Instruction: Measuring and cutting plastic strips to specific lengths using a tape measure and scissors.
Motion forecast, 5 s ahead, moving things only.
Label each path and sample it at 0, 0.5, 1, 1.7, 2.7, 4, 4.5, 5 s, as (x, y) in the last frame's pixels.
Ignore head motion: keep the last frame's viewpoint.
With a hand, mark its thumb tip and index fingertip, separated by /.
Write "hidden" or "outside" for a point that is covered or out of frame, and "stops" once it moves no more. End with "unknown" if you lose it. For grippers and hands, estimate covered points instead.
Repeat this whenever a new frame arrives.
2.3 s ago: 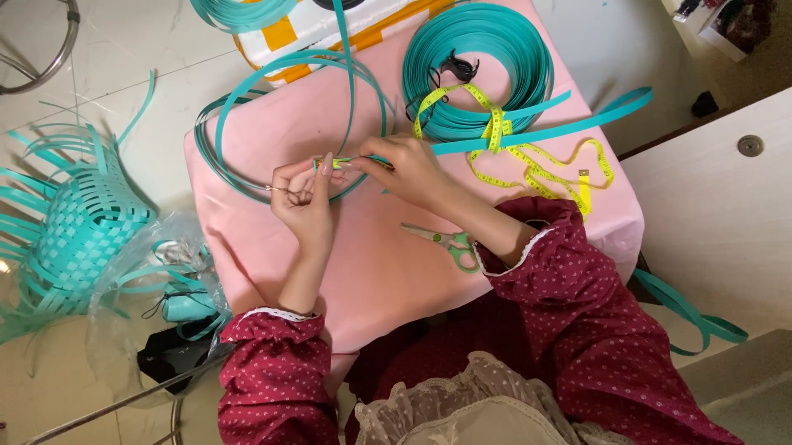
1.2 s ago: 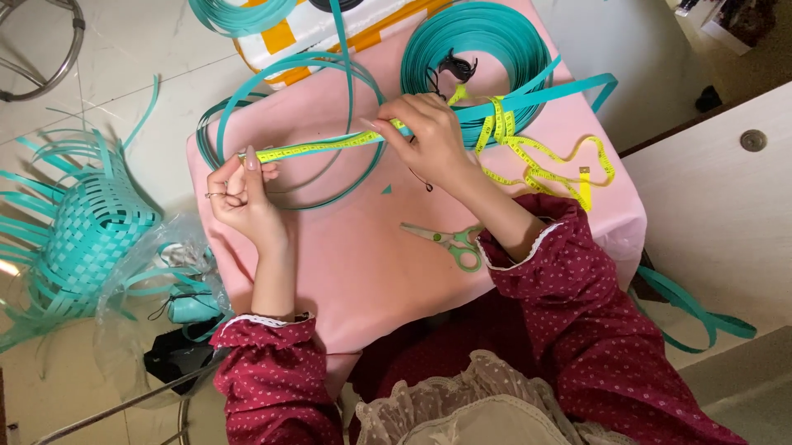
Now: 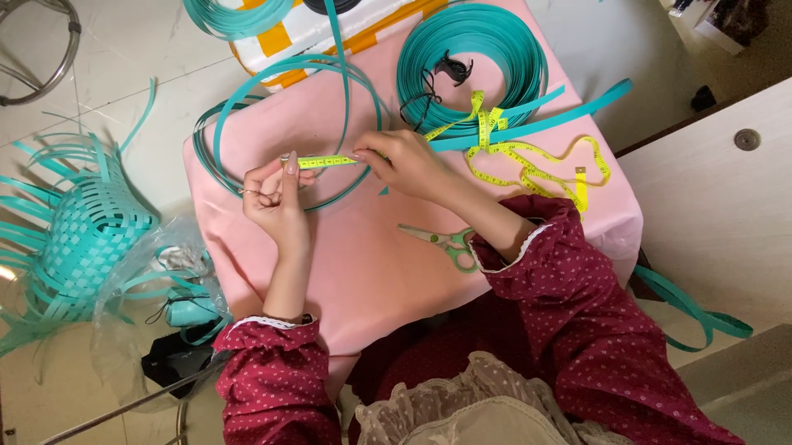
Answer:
yellow tape measure: (484, 127) (484, 127) (479, 132) (479, 132) (479, 132) (498, 146) stops
long teal plastic strip: (535, 127) (536, 128) (536, 121) (536, 122) (535, 119) (526, 111) stops
left hand: (289, 162)/(280, 160) (282, 160)/(273, 160) (249, 159)/(241, 162) (247, 159)/(239, 162) (256, 158)/(247, 158) (315, 184)/(318, 184) (314, 185)/(317, 187) (314, 186)/(315, 191)
right hand: (358, 148)/(361, 160) (361, 149)/(360, 158) (372, 145)/(375, 153) (372, 147)/(371, 157) (376, 145)/(376, 160) (383, 168)/(378, 173) stops

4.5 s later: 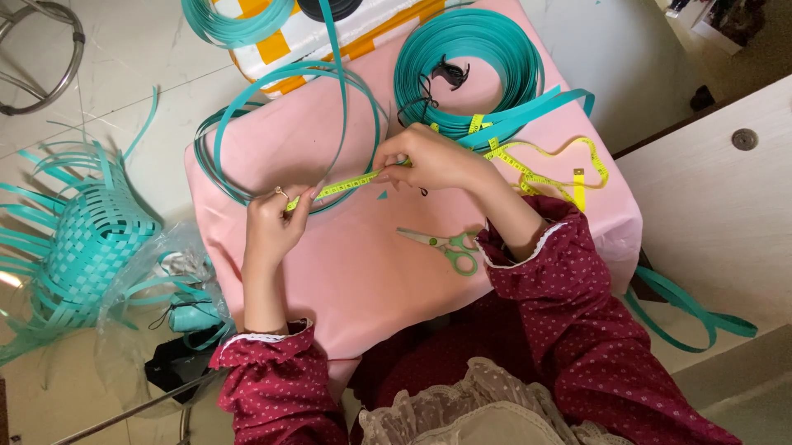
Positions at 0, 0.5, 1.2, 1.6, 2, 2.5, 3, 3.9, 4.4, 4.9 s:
yellow tape measure: (494, 151) (495, 151) (493, 153) (494, 153) (447, 169) (419, 171) (435, 190) (526, 138) (470, 94) (489, 121)
long teal plastic strip: (520, 116) (521, 117) (511, 126) (512, 125) (502, 119) (471, 126) (462, 130) stops
left hand: (312, 191)/(316, 193) (312, 192)/(313, 198) (357, 202)/(356, 204) (326, 198)/(321, 204) (302, 197)/(309, 198) (304, 197)/(306, 200) (303, 197)/(306, 199) (293, 196)/(301, 194) (299, 195)/(302, 198) (300, 196)/(302, 199)
right hand: (384, 179)/(377, 180) (383, 179)/(375, 185) (374, 201)/(371, 204) (374, 177)/(376, 185) (387, 146)/(394, 146) (433, 150)/(434, 144) (454, 210)/(451, 198) (761, 81)/(753, 75) unknown

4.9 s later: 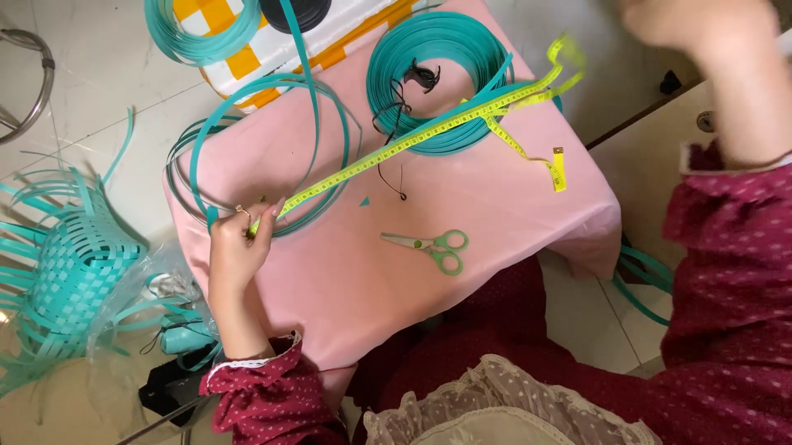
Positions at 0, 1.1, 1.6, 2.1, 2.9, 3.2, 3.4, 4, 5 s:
yellow tape measure: (458, 120) (454, 128) (452, 128) (449, 154) (462, 134) (463, 136) (457, 141) stops
long teal plastic strip: (433, 126) (442, 128) (441, 141) (444, 159) (462, 141) (463, 142) (457, 147) (456, 149) (462, 143)
left hand: (276, 208)/(279, 210) (281, 217)/(284, 218) (281, 217)/(284, 218) (308, 214)/(305, 220) (287, 216)/(294, 216) (279, 219)/(282, 222) (268, 204)/(274, 208) (305, 235)/(316, 235) (295, 239)/(306, 238)

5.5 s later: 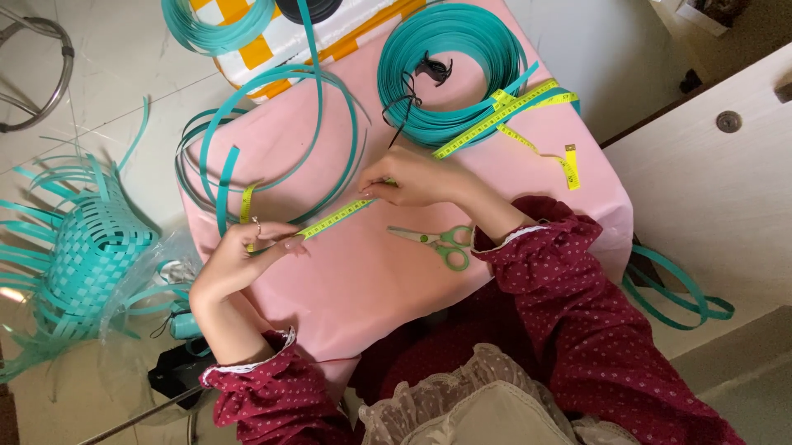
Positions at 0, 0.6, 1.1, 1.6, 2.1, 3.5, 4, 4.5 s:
left hand: (300, 243)/(312, 233) (337, 229)/(350, 233) (302, 238)/(316, 239) (303, 238)/(316, 240) (302, 241)/(318, 241) (301, 243)/(314, 255) (301, 244)/(316, 252) (300, 241)/(313, 237)
right hand: (362, 194)/(371, 201) (347, 214)/(364, 219) (370, 199)/(362, 198) (372, 193)/(373, 201) (373, 194)/(373, 203) (381, 188)/(385, 195) stops

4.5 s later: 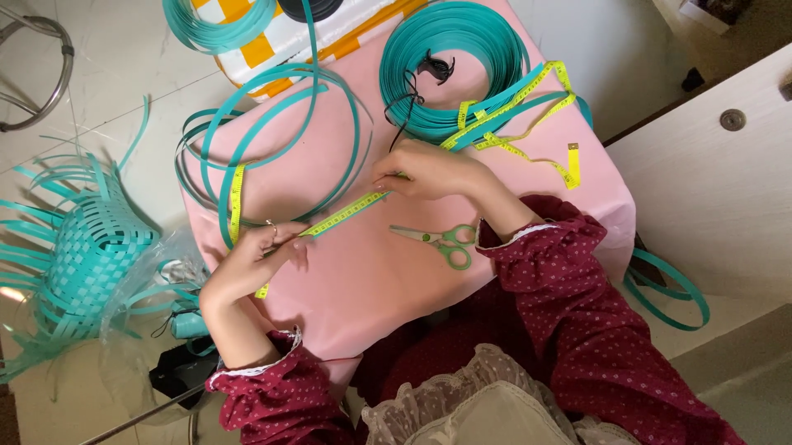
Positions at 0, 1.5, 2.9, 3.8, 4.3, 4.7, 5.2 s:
yellow tape measure: (455, 138) (356, 210) (367, 200) (367, 200) (345, 223) (345, 221) (355, 209)
long teal plastic strip: (476, 135) (356, 215) (367, 205) (367, 204) (343, 228) (345, 226) (352, 216)
left hand: (302, 240)/(314, 236) (312, 234)/(328, 234) (302, 234)/(318, 232) (299, 234)/(316, 231) (315, 235)/(332, 234) (312, 237)/(328, 237) (303, 237)/(321, 234)
right hand: (377, 185)/(386, 193) (382, 197)/(375, 201) (391, 181)/(392, 182) (395, 176)/(395, 185) (341, 212)/(342, 210) (355, 209)/(365, 214) (377, 189)/(384, 196)

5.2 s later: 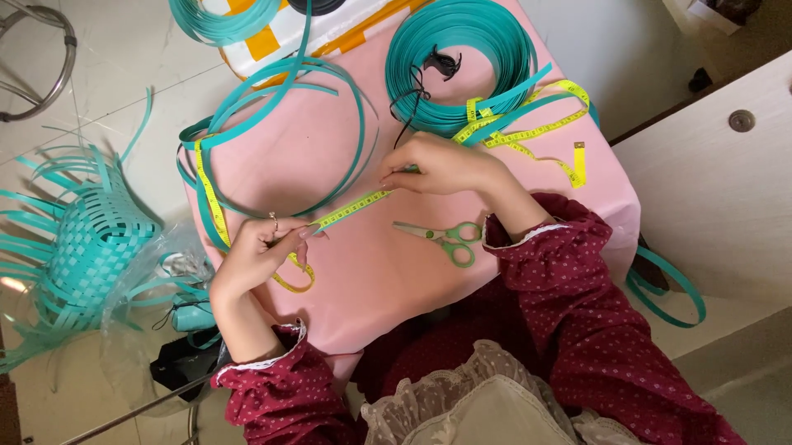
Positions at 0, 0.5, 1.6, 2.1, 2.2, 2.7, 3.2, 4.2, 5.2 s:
left hand: (307, 231)/(325, 228) (307, 231)/(325, 229) (338, 230)/(345, 231) (324, 231)/(330, 232) (319, 231)/(325, 231) (315, 229)/(320, 229) (312, 230)/(320, 229) (317, 238)/(323, 237) (316, 244)/(321, 243)
right hand: (382, 184)/(389, 190) (384, 180)/(386, 190) (365, 204)/(361, 196) (388, 190)/(385, 188) (386, 187)/(382, 180) (385, 185)/(392, 176) (390, 185)/(391, 172) (390, 175)/(400, 181) (390, 178)/(397, 182)

